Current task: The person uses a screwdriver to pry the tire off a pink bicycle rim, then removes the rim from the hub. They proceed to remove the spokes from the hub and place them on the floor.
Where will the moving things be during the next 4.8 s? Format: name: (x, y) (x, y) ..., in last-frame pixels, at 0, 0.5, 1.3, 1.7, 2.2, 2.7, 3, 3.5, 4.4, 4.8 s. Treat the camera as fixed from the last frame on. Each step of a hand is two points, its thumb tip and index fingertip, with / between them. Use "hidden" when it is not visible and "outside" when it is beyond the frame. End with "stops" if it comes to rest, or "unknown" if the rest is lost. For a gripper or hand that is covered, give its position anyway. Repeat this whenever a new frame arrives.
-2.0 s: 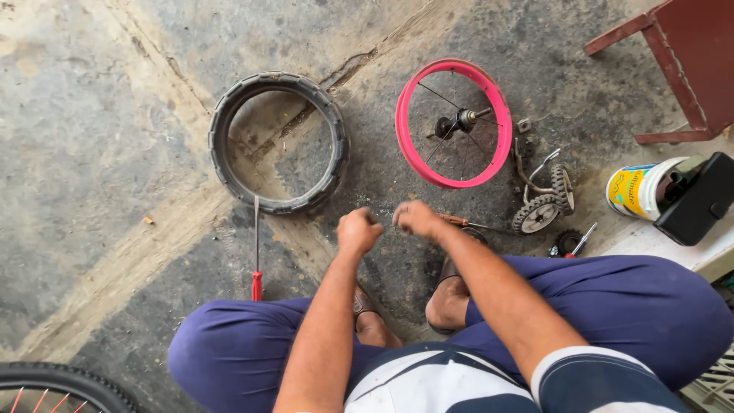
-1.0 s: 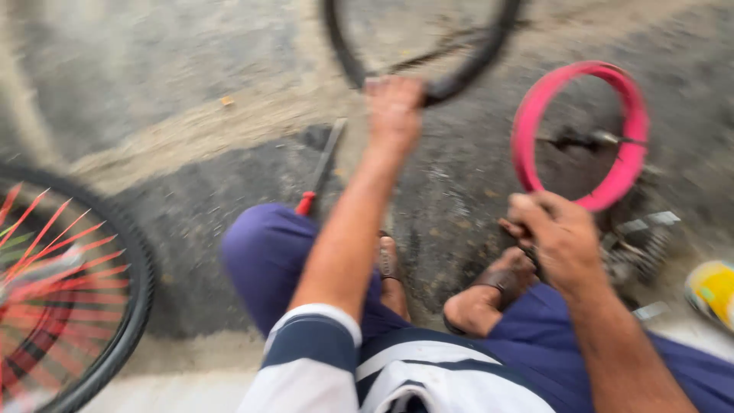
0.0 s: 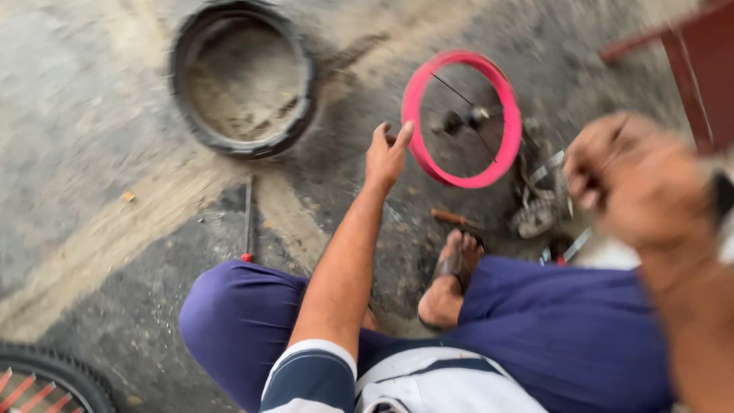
pink bicycle rim with hub and spokes: (462, 119) (433, 98) (380, 102) (385, 122) (390, 142) (430, 147) (440, 144) stops
left hand: (410, 125)/(387, 120) (399, 117)/(384, 104) (338, 145)/(315, 96) (332, 143)/(336, 118) (346, 157)/(351, 129) (439, 168)/(434, 124) (441, 161)/(444, 126) (451, 148)/(454, 134) stops
right hand: (593, 143)/(589, 159) (466, 198)/(464, 190) (428, 194)/(427, 186) (534, 174)/(536, 164) (655, 194)/(647, 205) (450, 157)/(453, 151) (460, 151)/(468, 152) (457, 150)/(465, 143) (459, 152)/(464, 137) (460, 151)/(462, 136)

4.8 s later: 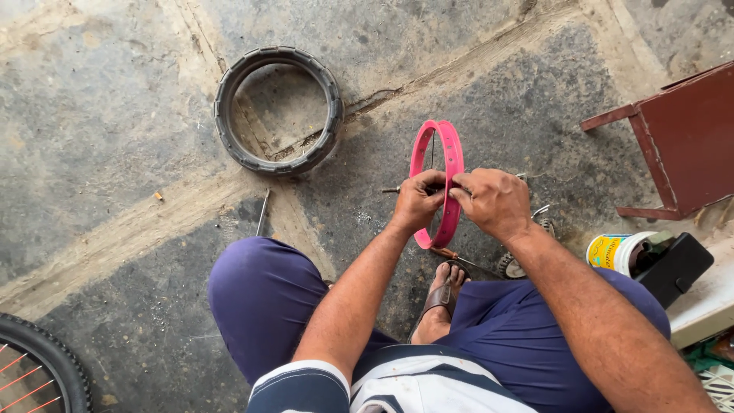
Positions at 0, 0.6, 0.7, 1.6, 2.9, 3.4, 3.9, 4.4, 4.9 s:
right hand: (454, 191)/(457, 179) (455, 187)/(459, 187) (455, 188)/(457, 184) (453, 196)/(455, 183) (456, 194)/(456, 181) (456, 190)/(456, 183) (456, 188)/(461, 193) (453, 193)/(463, 195) (454, 192)/(456, 189)

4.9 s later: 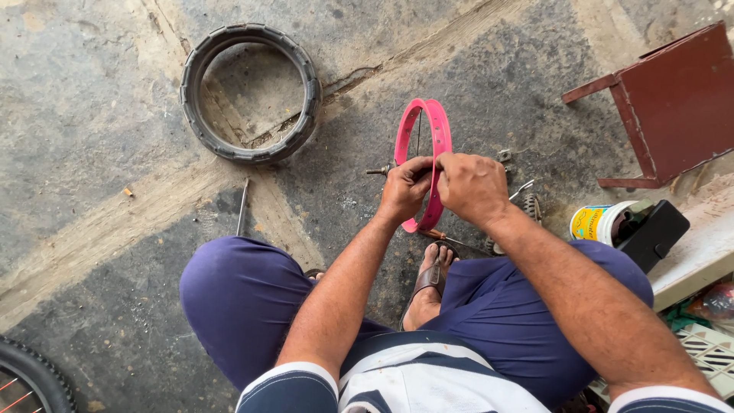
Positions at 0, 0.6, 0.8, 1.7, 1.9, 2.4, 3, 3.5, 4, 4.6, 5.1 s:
left hand: (435, 173)/(439, 163) (432, 171)/(437, 161) (425, 163)/(428, 152) (432, 167)/(435, 155) stops
right hand: (440, 170)/(442, 168) (445, 165)/(447, 161) (461, 154)/(457, 166) (439, 177)/(445, 178) stops

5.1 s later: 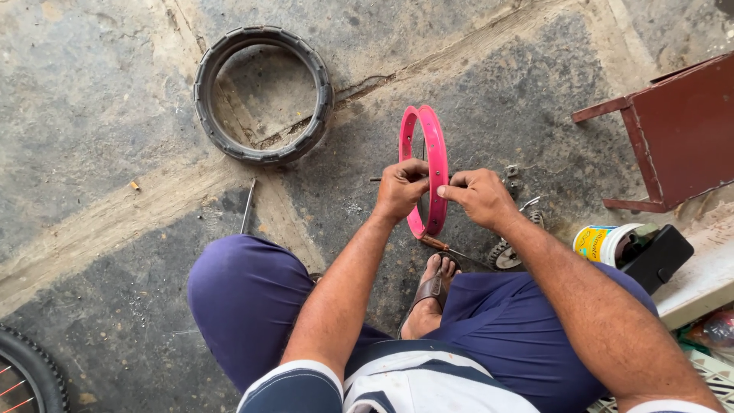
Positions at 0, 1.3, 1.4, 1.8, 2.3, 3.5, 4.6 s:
pink bicycle rim with hub and spokes: (423, 171) (426, 172) (426, 174) (416, 163) (417, 164) (423, 161) (431, 158)
left hand: (436, 178)/(439, 170) (442, 195)/(452, 169) (446, 200)/(454, 173) (424, 159)/(427, 142) (440, 201)/(442, 172) (455, 197)/(449, 180) (450, 160)/(455, 147)
right hand: (442, 190)/(448, 193) (446, 174)/(449, 173) (449, 167)/(449, 162) (454, 168)/(453, 173) (444, 183)/(444, 177) (450, 178)/(453, 175) (445, 162)/(447, 145)

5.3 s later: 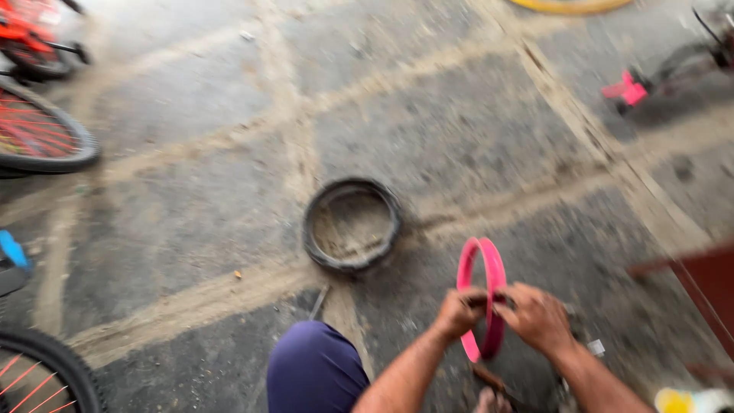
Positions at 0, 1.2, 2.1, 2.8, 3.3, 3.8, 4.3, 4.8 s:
left hand: (495, 304)/(498, 295) (487, 320)/(487, 311) (486, 322)/(485, 315) (488, 320)/(492, 311) stops
right hand: (493, 305)/(498, 290) (488, 322)/(491, 306) (488, 323)/(489, 310) (493, 321)/(495, 311) (492, 319)/(502, 322) (496, 320)/(499, 322) (493, 324)/(497, 317) (497, 323)/(495, 318)

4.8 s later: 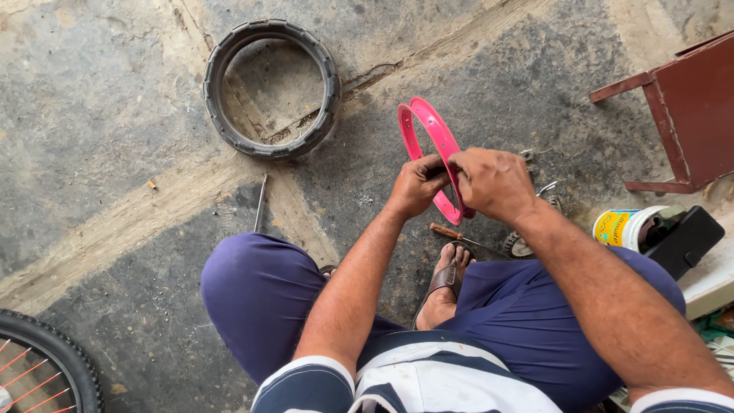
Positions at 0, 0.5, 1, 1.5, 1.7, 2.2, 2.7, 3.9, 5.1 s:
pink bicycle rim with hub and spokes: (436, 161) (430, 160) (431, 163) (423, 164) (420, 158) (435, 157) (425, 161) (365, 104) (326, 93)
left hand: (451, 174)/(455, 161) (448, 169)/(453, 159) (474, 218)/(455, 186) (444, 151)/(443, 158) (425, 138)/(430, 154) (448, 181)/(444, 169) (434, 155)/(452, 162) (424, 178)/(369, 122) (404, 153)/(336, 114)
right hand: (458, 172)/(455, 168) (455, 172)/(462, 171) (450, 164)/(453, 160) (466, 147)/(468, 159) (453, 177)/(456, 180) (460, 157)/(459, 163) (445, 172)/(448, 178) (440, 135)/(429, 142) (428, 143)/(420, 161)

